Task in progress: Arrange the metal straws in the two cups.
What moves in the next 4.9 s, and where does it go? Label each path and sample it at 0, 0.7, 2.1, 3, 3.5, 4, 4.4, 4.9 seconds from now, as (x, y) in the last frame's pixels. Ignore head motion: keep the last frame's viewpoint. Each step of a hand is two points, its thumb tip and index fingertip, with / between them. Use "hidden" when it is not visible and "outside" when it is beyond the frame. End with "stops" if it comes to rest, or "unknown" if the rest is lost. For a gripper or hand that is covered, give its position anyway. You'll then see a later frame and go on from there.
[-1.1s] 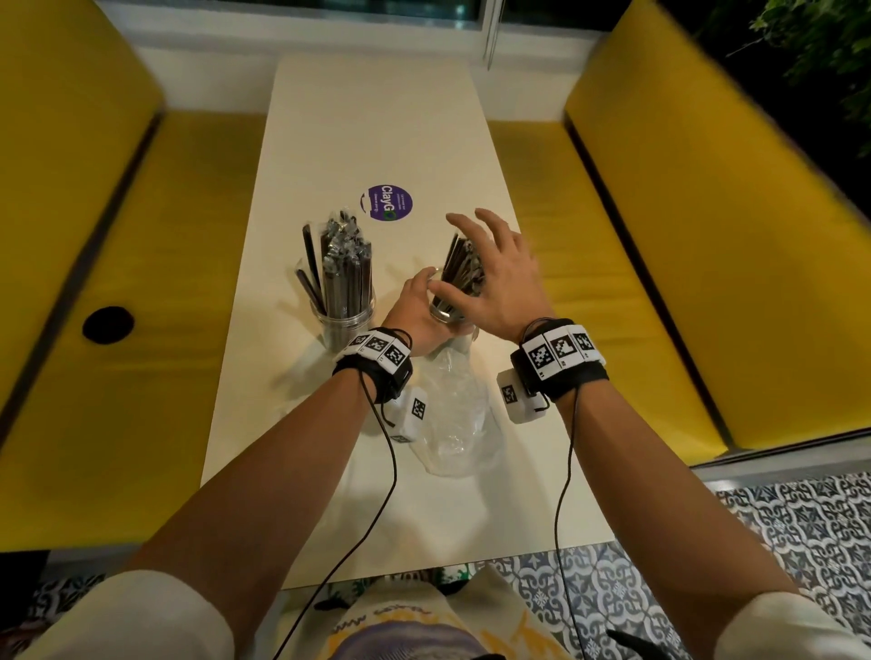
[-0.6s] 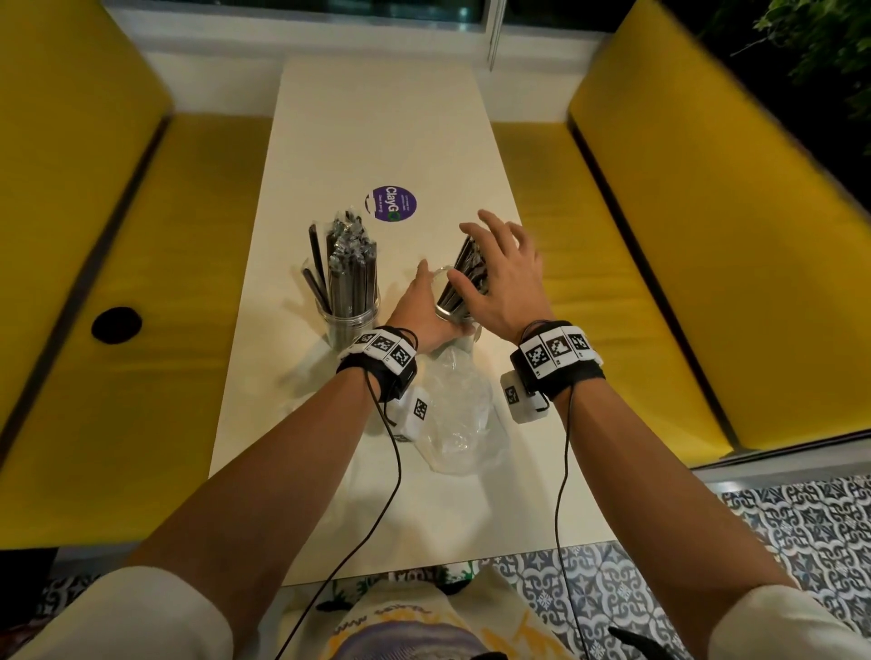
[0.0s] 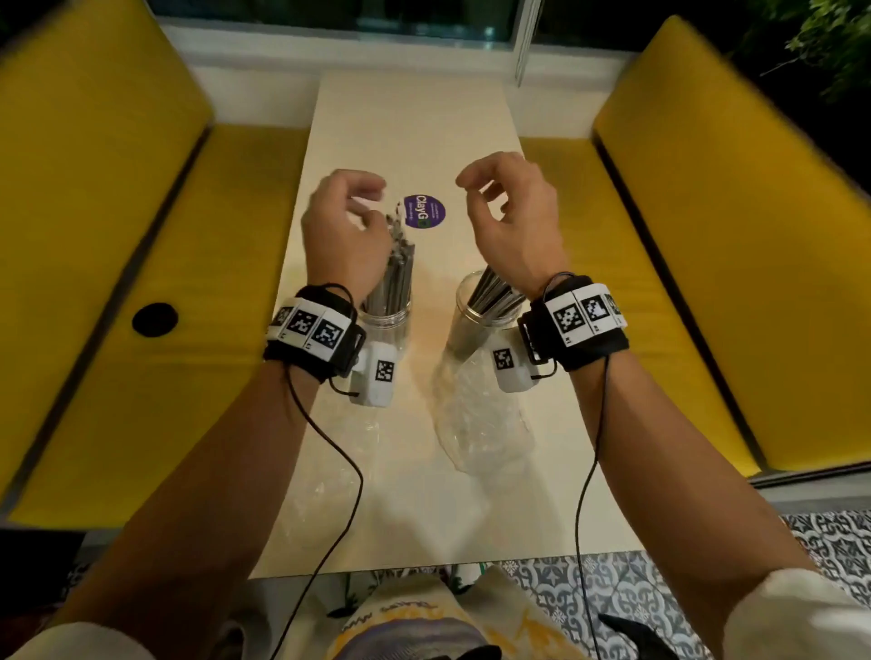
bundle of wrapped metal straws: (392, 283) (366, 275) (373, 284) stops
left hand: (370, 218)/(381, 184) (396, 324)/(370, 283) (396, 320)/(361, 282) (394, 321)/(367, 282) (395, 318)/(358, 280) stops
right hand: (479, 198)/(465, 187) (373, 278)/(379, 242) (353, 243)/(357, 237) (388, 238)/(385, 231) (357, 239)/(356, 243) (378, 256)/(381, 239) (357, 256)/(372, 239) (367, 245)/(364, 238)

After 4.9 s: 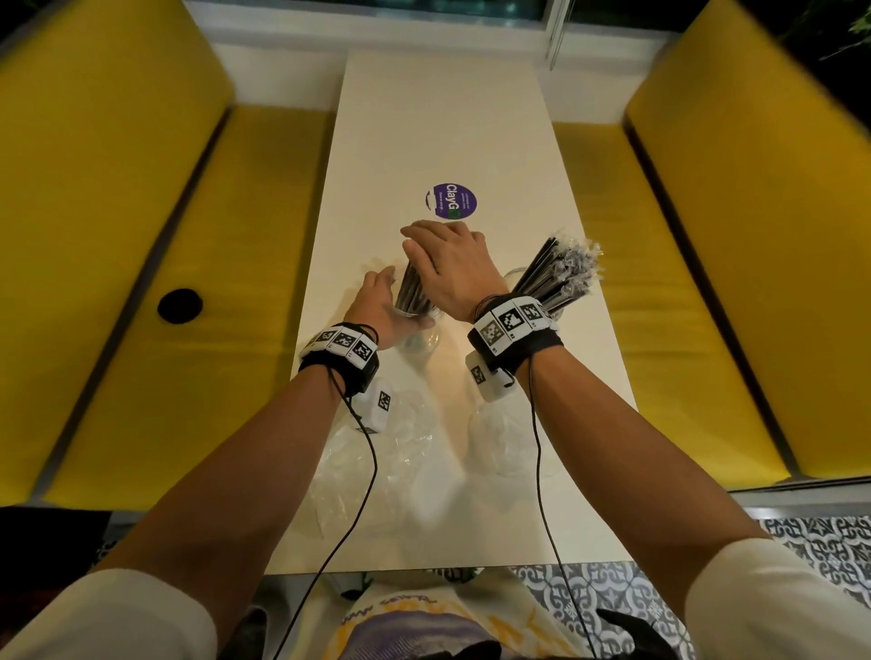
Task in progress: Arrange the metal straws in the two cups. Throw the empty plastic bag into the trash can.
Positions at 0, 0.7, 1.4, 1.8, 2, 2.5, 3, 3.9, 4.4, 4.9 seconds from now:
empty clear plastic bag: (502, 427) (502, 427) (545, 449) (478, 452) (470, 447) (457, 441) (442, 415) (430, 470) (352, 624) outside
empty clear plastic bag: (378, 460) (378, 460) (395, 462) (445, 448) (446, 448) (424, 433) (424, 414) (419, 471) (341, 620) outside
left hand: (434, 321)/(390, 269) (422, 413)/(399, 374) (402, 400)/(384, 408) (441, 379)/(451, 397) (451, 403)/(453, 395) (416, 393)/(418, 388) (413, 410)/(425, 356) (409, 423)/(427, 435) (328, 573)/(323, 567) (193, 651)/outside
right hand: (412, 241)/(406, 232) (491, 335)/(474, 333) (527, 444)/(502, 410) (464, 406)/(468, 394) (465, 403)/(474, 386) (431, 413)/(442, 363) (463, 404)/(445, 379) (424, 464)/(435, 445) (411, 599)/(403, 572) outside

